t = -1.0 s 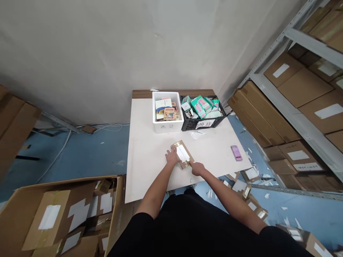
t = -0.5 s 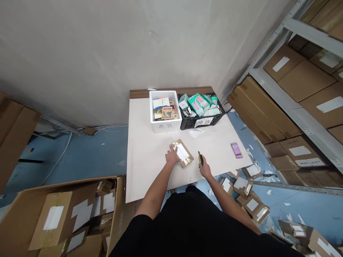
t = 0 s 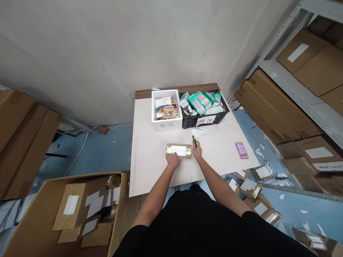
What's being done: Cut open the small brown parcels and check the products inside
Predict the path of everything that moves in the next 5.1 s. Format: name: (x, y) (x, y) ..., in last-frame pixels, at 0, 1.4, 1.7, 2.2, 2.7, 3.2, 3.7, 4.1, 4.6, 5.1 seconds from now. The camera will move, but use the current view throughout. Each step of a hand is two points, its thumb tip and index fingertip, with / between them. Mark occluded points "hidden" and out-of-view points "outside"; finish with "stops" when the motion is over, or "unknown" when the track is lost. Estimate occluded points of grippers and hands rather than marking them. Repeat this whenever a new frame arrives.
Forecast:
black and yellow utility knife: (195, 142) (200, 159) (196, 156) (192, 157) (192, 143) (194, 146) (196, 159) (195, 161) (196, 160) (197, 165)
left hand: (181, 159)/(175, 152) (184, 156)/(181, 147) (184, 156)/(181, 147) (177, 151)/(177, 145) (174, 159)/(177, 153) (180, 161)/(176, 151) (180, 161)/(177, 151) (180, 162)/(178, 152) (180, 163)/(178, 152) (179, 157)/(176, 150)
right hand: (194, 145)/(196, 142) (197, 155)/(198, 161) (193, 151)/(196, 158) (187, 156)/(191, 159) (185, 147)/(190, 146) (189, 148)/(193, 149) (192, 153)/(195, 159) (192, 157)/(194, 164) (192, 156)/(195, 163) (194, 160)/(194, 166)

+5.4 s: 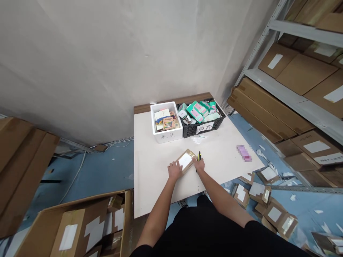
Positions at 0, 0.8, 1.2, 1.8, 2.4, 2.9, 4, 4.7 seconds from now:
small brown cardboard parcel: (185, 161) (177, 163) (174, 163) (179, 165) (179, 165) (180, 165) (182, 161) (185, 162)
black and yellow utility knife: (199, 158) (187, 167) (183, 168) (178, 155) (176, 158) (188, 177) (201, 168) (197, 165)
left hand: (181, 166)/(179, 162) (175, 172)/(169, 167) (174, 165)/(166, 158) (181, 173)/(175, 158) (179, 174)/(175, 158) (178, 174)/(174, 158) (184, 168)/(183, 159) (181, 159)/(180, 154)
right hand: (192, 158)/(197, 160) (186, 161)/(186, 165) (182, 163)/(183, 166) (179, 158)/(180, 156) (177, 162)/(179, 159) (190, 182)/(191, 180) (197, 161)/(199, 168) (193, 164)/(197, 167)

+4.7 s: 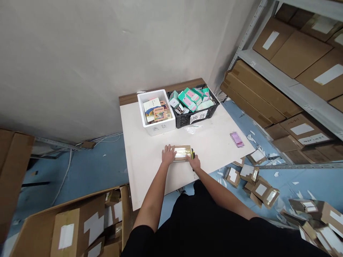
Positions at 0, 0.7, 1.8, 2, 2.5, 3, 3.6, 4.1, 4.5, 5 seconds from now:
small brown cardboard parcel: (180, 153) (184, 150) (189, 151) (189, 151) (189, 151) (190, 150) (194, 150) (196, 150) stops
black and yellow utility knife: (192, 156) (194, 151) (203, 146) (206, 149) (203, 144) (215, 155) (220, 145) stops
left hand: (176, 152)/(175, 146) (181, 156)/(186, 145) (195, 155)/(190, 149) (195, 156)/(189, 149) (195, 155)/(189, 149) (193, 152)/(187, 148) (192, 151)/(184, 151) (193, 153)/(192, 158) (189, 157)/(181, 151) (200, 156)/(199, 160)
right hand: (188, 155)/(192, 157) (191, 153)/(196, 151) (203, 144)/(207, 149) (205, 147)/(208, 153) (203, 143)/(206, 149) (212, 148)/(214, 154) (202, 154)/(197, 148) (198, 154)/(197, 146) (204, 150)/(203, 141) (207, 149)/(206, 144)

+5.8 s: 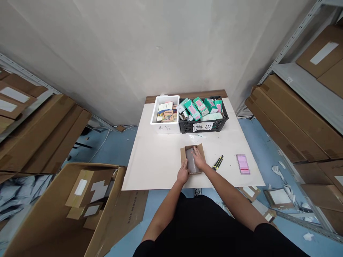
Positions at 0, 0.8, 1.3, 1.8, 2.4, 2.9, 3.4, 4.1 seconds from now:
small brown cardboard parcel: (192, 159) (195, 157) (193, 158) (186, 157) (153, 157) stops
translucent white wrapping sheet: (191, 160) (193, 158) (192, 159) (178, 157) (169, 156) (168, 156) (189, 153) (190, 154)
small orange product box: hidden hidden hidden hidden (174, 160) (169, 159) (183, 158) (184, 160)
left hand: (189, 176)/(190, 176) (190, 173)/(193, 174) (189, 174)/(192, 174) (177, 169)/(180, 166) (144, 171)/(148, 166) (167, 171)/(173, 165) (187, 171)/(191, 166) (187, 173)/(190, 167)
right hand: (196, 160)/(191, 152) (193, 166)/(190, 155) (193, 166)/(190, 155) (186, 154)/(184, 153) (179, 161)/(179, 150) (186, 167)/(190, 159) (203, 168)/(210, 161) (198, 175)/(196, 164)

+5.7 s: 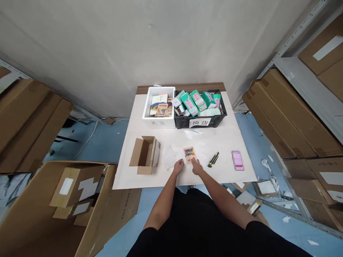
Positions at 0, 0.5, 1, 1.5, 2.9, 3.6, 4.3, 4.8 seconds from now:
small brown cardboard parcel: (147, 155) (147, 155) (147, 155) (147, 155) (147, 155) (147, 155) (147, 155) (149, 164)
translucent white wrapping sheet: (177, 157) (180, 156) (180, 156) (180, 156) (180, 156) (183, 156) (182, 154) (145, 148)
small orange product box: (190, 155) (190, 157) (188, 152) (190, 137) (163, 110) stops
left hand: (182, 164)/(182, 160) (188, 162)/(188, 158) (187, 158)/(184, 151) (186, 145)/(183, 138) (151, 116)/(148, 109) (177, 165)/(175, 161) (177, 167)/(179, 162) (149, 178)/(149, 169)

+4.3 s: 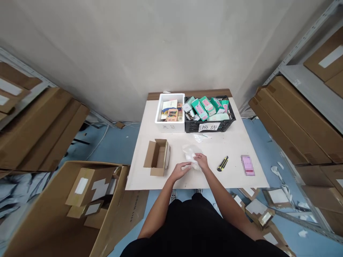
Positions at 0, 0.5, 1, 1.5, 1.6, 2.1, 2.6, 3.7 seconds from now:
small brown cardboard parcel: (159, 157) (159, 165) (167, 158) (218, 163) (235, 172) outside hidden hidden
translucent white wrapping sheet: (192, 156) (157, 150) (170, 157) (216, 163) (232, 170) outside hidden hidden
left hand: (189, 168)/(190, 163) (161, 179)/(161, 170) (159, 173)/(163, 171) (203, 180)/(207, 181) (221, 188)/(224, 188) outside (283, 228)/(296, 225) unknown
right hand: (193, 157)/(194, 155) (157, 157)/(155, 156) (171, 173)/(169, 166) (217, 188)/(216, 183) (234, 198)/(232, 194) outside (311, 249)/(313, 239) (107, 196)/(99, 187)

